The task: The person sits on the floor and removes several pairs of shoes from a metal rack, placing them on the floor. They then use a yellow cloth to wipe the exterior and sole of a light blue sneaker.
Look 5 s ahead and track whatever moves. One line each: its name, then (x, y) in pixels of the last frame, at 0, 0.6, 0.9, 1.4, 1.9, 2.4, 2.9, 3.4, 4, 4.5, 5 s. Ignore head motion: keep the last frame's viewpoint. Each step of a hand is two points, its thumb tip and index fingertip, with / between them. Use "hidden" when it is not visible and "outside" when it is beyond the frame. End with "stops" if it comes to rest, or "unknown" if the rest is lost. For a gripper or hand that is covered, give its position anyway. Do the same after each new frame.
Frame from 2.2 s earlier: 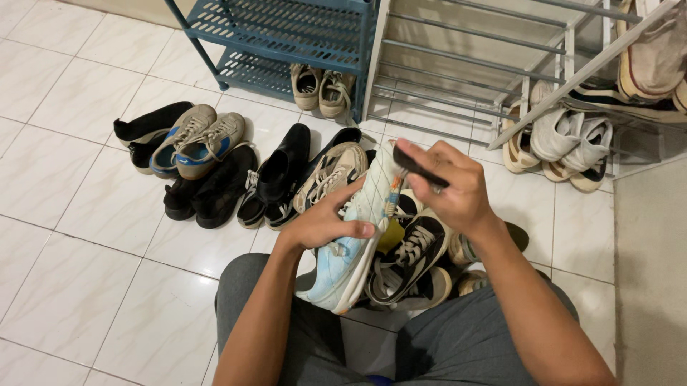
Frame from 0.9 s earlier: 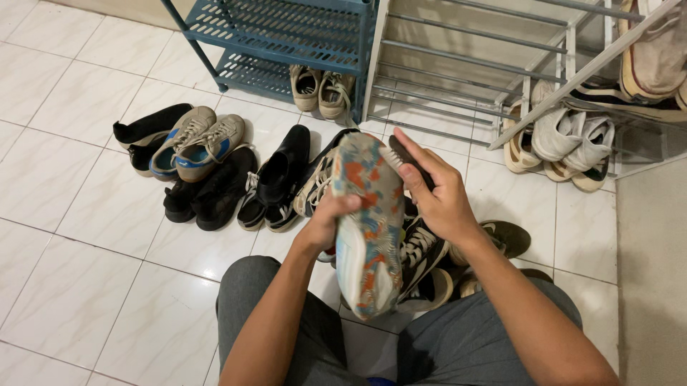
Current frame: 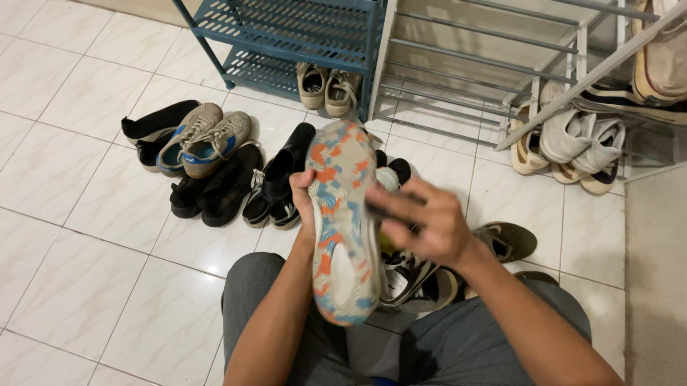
light blue sneaker with multicolored sole: (343, 223) (335, 224) (346, 234) (344, 233) (355, 219) (356, 222) (362, 196) (345, 162) (339, 155) (340, 170) (374, 171)
small dark shoe brush: (395, 211) (380, 254) (378, 254) (412, 179) (386, 257) (395, 198) (395, 201) (423, 173) (402, 185) (393, 206) (406, 196)
left hand: (308, 172)/(354, 152) (298, 168)/(342, 136) (356, 173)/(383, 150) (350, 172)/(371, 156) (340, 168)/(360, 153) (331, 168)/(354, 158) (315, 165)/(320, 165) (336, 173)/(364, 152) (379, 181)/(363, 155) (337, 160)/(351, 161) (380, 182)/(379, 163)
right hand: (382, 221)/(368, 195) (368, 277)/(358, 247) (363, 277)/(351, 249) (395, 183)/(395, 152) (370, 276)/(360, 244) (382, 201)/(379, 166) (363, 244)/(395, 177) (408, 187)/(433, 138) (397, 193)/(398, 157) (394, 220)/(370, 195) (409, 207)/(385, 187)

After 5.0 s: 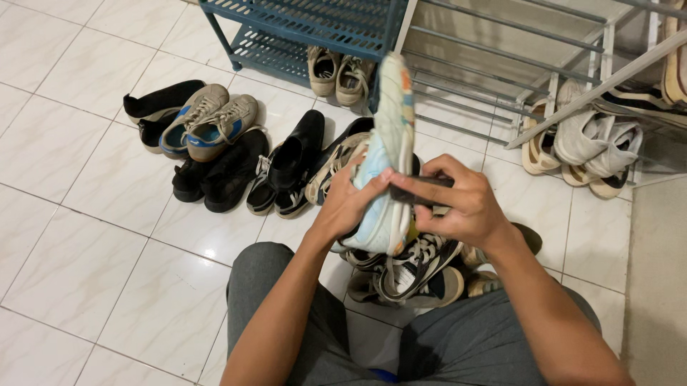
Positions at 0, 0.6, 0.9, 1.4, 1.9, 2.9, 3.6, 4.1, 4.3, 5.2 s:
light blue sneaker with multicolored sole: (386, 163) (394, 180) (368, 156) (398, 202) (391, 200) (406, 201) (385, 199) (395, 211) (392, 238) (382, 237)
small dark shoe brush: (419, 191) (438, 171) (401, 221) (474, 151) (413, 182) (472, 165) (418, 203) (450, 170) (460, 168) (459, 171)
left hand: (393, 175)/(391, 154) (401, 192)/(396, 177) (365, 167)/(366, 158) (391, 227)/(396, 194) (368, 159)/(403, 174) (422, 235)/(412, 163) (409, 225)/(397, 150) (391, 247)/(405, 181) (362, 222)/(402, 187) (373, 241)/(404, 185)
right hand: (420, 202)/(398, 180) (426, 178)/(415, 152) (392, 236)/(379, 217) (450, 157)/(464, 125) (394, 194)/(394, 163) (449, 168)/(465, 134) (399, 213)/(402, 180) (442, 172)/(440, 141) (453, 167)/(448, 136) (441, 174)/(445, 140)

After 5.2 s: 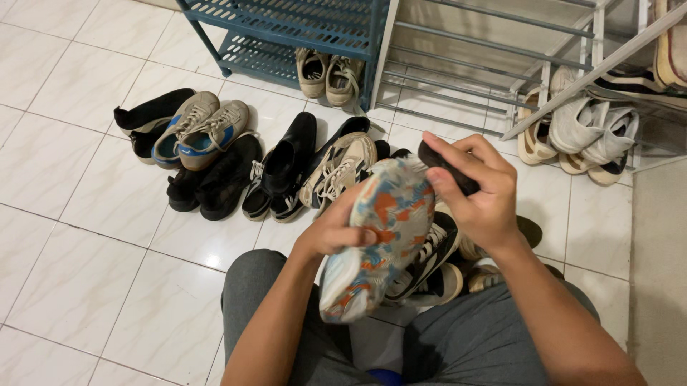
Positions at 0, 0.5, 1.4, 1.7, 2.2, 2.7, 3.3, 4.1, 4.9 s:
light blue sneaker with multicolored sole: (376, 238) (385, 221) (362, 205) (361, 204) (325, 179) (328, 174) (324, 161) (367, 166) (369, 168)
small dark shoe brush: (447, 168) (438, 160) (373, 235) (381, 221) (374, 256) (407, 185) (368, 225) (392, 210) (400, 210)
left hand: (366, 242)/(395, 184) (394, 229)/(397, 166) (343, 150)/(366, 150) (329, 146)/(355, 145) (267, 140)/(297, 128) (263, 145)/(299, 128) (332, 153)/(307, 136) (358, 163)/(352, 131) (350, 164)/(362, 139)
right hand: (428, 173)/(430, 137) (415, 166)/(422, 136) (359, 251)/(346, 230) (360, 246)/(348, 218) (365, 270)/(350, 246) (379, 207)/(397, 146) (358, 246)/(346, 214) (384, 221)/(369, 200) (388, 223)/(379, 205)

